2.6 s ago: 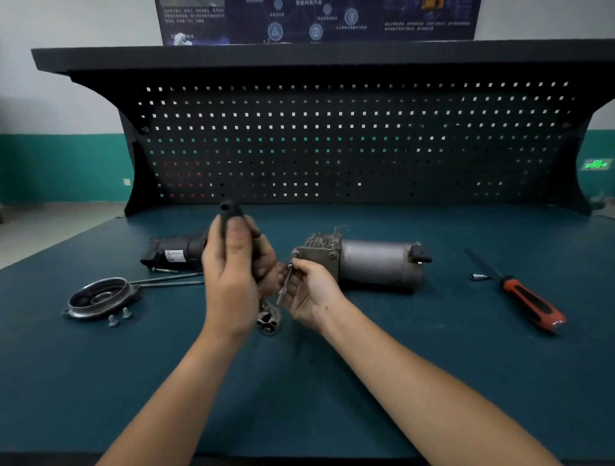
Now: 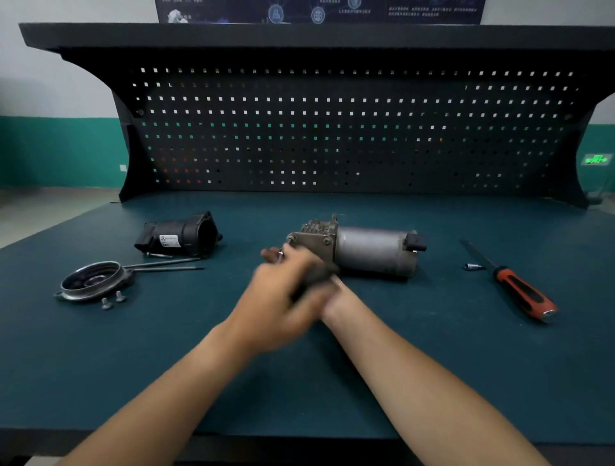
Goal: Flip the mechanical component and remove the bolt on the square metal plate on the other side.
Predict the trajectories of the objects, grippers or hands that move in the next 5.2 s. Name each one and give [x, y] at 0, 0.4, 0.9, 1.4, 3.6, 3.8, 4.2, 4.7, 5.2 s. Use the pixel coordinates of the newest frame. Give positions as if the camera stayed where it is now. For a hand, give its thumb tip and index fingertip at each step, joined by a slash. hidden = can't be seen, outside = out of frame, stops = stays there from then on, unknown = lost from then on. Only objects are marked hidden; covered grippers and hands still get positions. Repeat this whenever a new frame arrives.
ratchet wrench with black handle and extension: [293, 291] [238, 263] [260, 284] [305, 313] hidden [281, 267] [222, 262] [284, 302] [219, 260]
left hand: [325, 275]/[327, 275] [173, 173]/[214, 206] [259, 220]/[270, 240] [346, 320]/[335, 314] unknown

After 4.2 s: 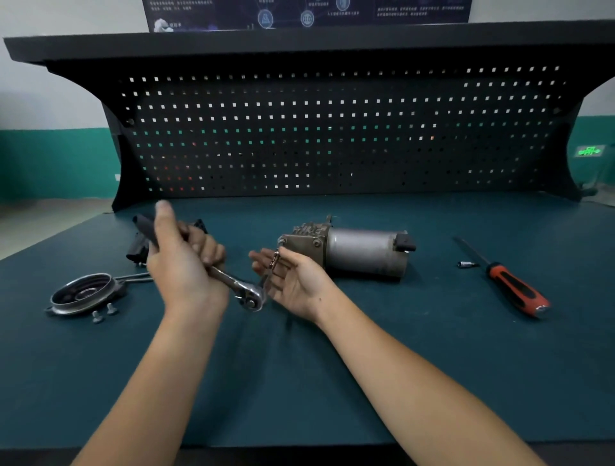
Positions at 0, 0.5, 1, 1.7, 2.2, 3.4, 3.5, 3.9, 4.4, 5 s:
ratchet wrench with black handle and extension: [211, 271] [275, 309] [207, 269] [208, 263] [235, 276] [272, 312] [263, 325] [212, 250] [242, 266] [278, 297]
left hand: [165, 201]/[183, 233] [326, 311]/[311, 313] [184, 185]/[190, 223] [167, 178]/[182, 214] [248, 201]/[235, 235] [313, 312]/[296, 311] [312, 329]/[294, 327] [188, 178]/[186, 204] [271, 216]/[259, 239] [317, 286]/[306, 288]
right hand: [279, 252]/[264, 254] [267, 250]/[252, 251] [272, 250]/[264, 254] [275, 251]/[262, 257] [277, 253]/[263, 256] [266, 250]/[261, 257] stops

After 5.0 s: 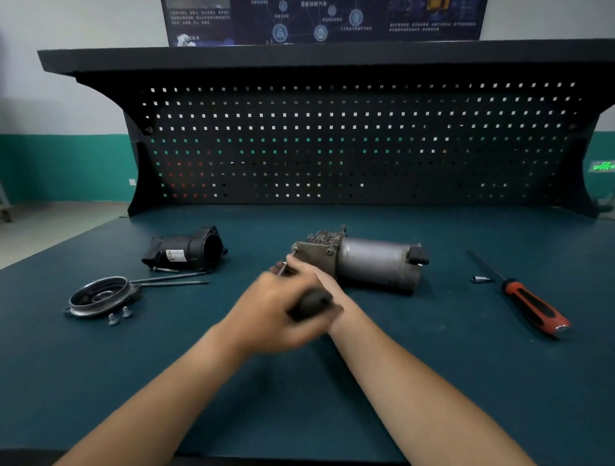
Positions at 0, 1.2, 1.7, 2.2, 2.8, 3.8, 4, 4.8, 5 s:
ratchet wrench with black handle and extension: [292, 306] [240, 292] [215, 290] [279, 306] [282, 311] [284, 308] stops
short silver bolt: [295, 248] [295, 248] [295, 248] [295, 248] [297, 248] [94, 336] [90, 338] [103, 321] [104, 323]
left hand: [334, 297]/[322, 299] [233, 224]/[236, 245] [177, 217]/[201, 241] [233, 229]/[249, 243] [300, 242]/[290, 265] [87, 329]/[100, 321] [84, 336]/[95, 315] [96, 313]/[95, 311] [103, 312]/[97, 309]
right hand: [283, 258]/[275, 267] [285, 259]/[275, 261] [302, 256]/[288, 263] [357, 263]/[345, 267] [352, 261]/[341, 263] [345, 263]/[338, 268] stops

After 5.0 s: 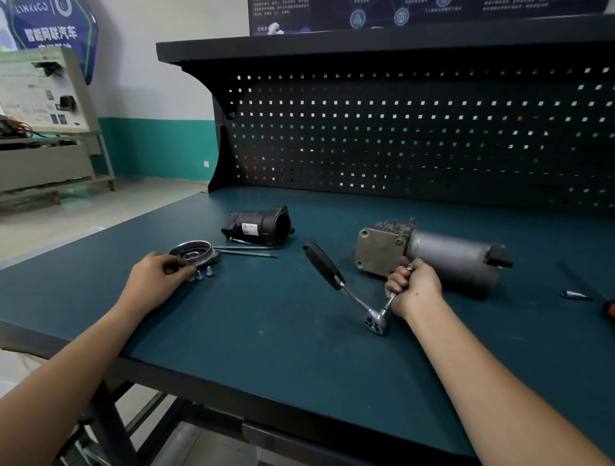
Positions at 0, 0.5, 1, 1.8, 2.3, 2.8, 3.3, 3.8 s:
ratchet wrench with black handle and extension: [349, 293] [336, 308] [360, 299] [351, 276] [368, 266] [425, 243] [388, 235] [403, 234]
left hand: [192, 268]/[187, 265] [289, 269]/[293, 259] [394, 259]/[382, 292] [393, 213]/[373, 257] [361, 179]/[358, 227] [479, 242]/[448, 264] [434, 174]/[400, 209] [463, 170]/[411, 203]
right hand: [411, 257]/[403, 259] [392, 253]/[385, 254] [387, 252]/[381, 251] [391, 247]/[382, 246] [412, 260]/[419, 226] [406, 253]/[419, 226] [400, 267]/[418, 225] [403, 265]/[412, 228]

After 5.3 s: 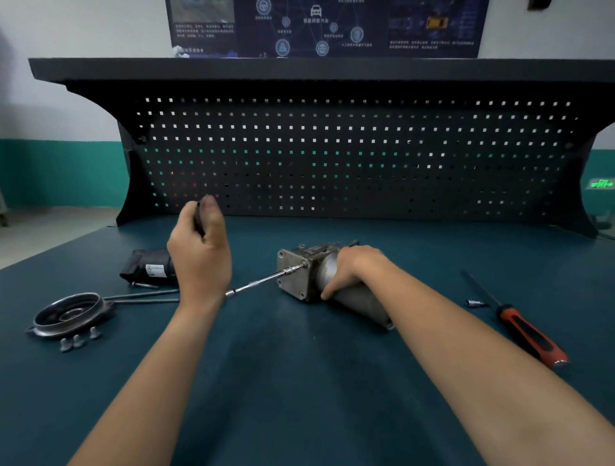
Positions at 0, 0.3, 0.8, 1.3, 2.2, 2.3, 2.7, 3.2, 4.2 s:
ratchet wrench with black handle and extension: [213, 264] [198, 249] [193, 248] [196, 280] [229, 256] [209, 260] [203, 276] [299, 300] [312, 347]
gray motor with gearbox and square plate: [334, 281] [335, 282] [334, 282] [333, 284] [338, 285] [339, 284] [346, 283] [355, 275] [352, 277]
short silver bolt: [305, 265] [305, 265] [305, 265] [294, 260] [293, 267] [294, 266] [308, 269] [314, 269] [322, 269]
left hand: [207, 195]/[210, 229] [183, 177]/[197, 214] [165, 180]/[187, 212] [164, 219]/[185, 243] [262, 207]/[254, 230] [191, 173]/[204, 207] [171, 209]/[189, 232] [321, 287]/[325, 284] [378, 372]/[355, 352]
right hand: [319, 296]/[341, 266] [314, 286]/[339, 261] [311, 285]/[339, 267] [311, 286]/[335, 271] [323, 292]/[338, 266] [324, 292]/[339, 265] [344, 295]/[340, 271] [323, 272]/[325, 282] [309, 274]/[295, 279]

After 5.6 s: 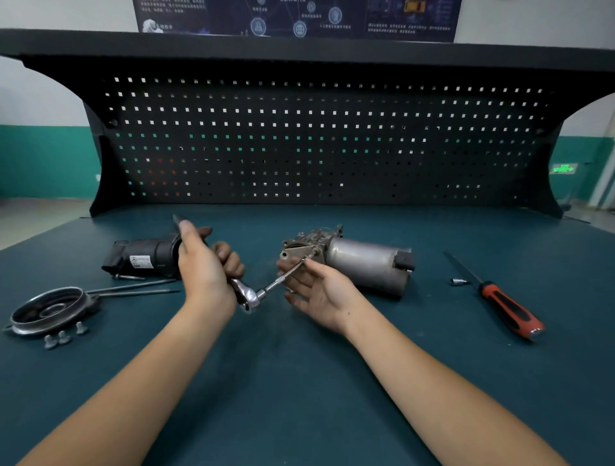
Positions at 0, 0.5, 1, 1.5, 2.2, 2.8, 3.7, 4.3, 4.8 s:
ratchet wrench with black handle and extension: [226, 277] [272, 261] [256, 267] [249, 275] [242, 269] [306, 300] [248, 274] [297, 280] [242, 271]
left hand: [183, 221]/[209, 232] [291, 238]/[297, 231] [268, 229]/[269, 230] [218, 208]/[230, 227] [222, 205]/[223, 227] [341, 297]/[335, 275] [228, 208]/[233, 220] [339, 270]/[325, 255] [241, 209]/[246, 227]

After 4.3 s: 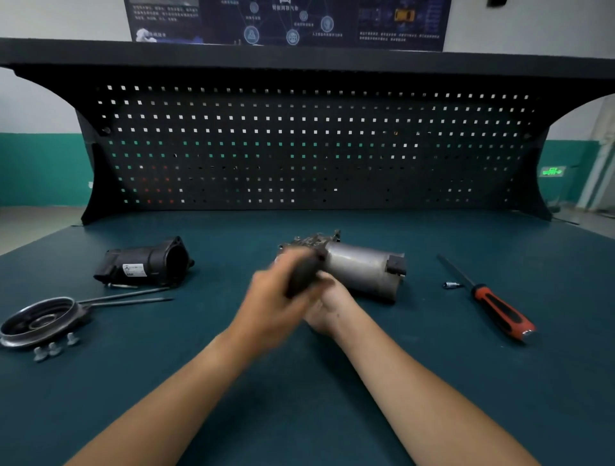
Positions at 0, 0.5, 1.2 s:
ratchet wrench with black handle and extension: [291, 286] [236, 279] [232, 283]
left hand: [332, 275]/[318, 261] [234, 217]/[240, 235] [191, 219]/[215, 245]

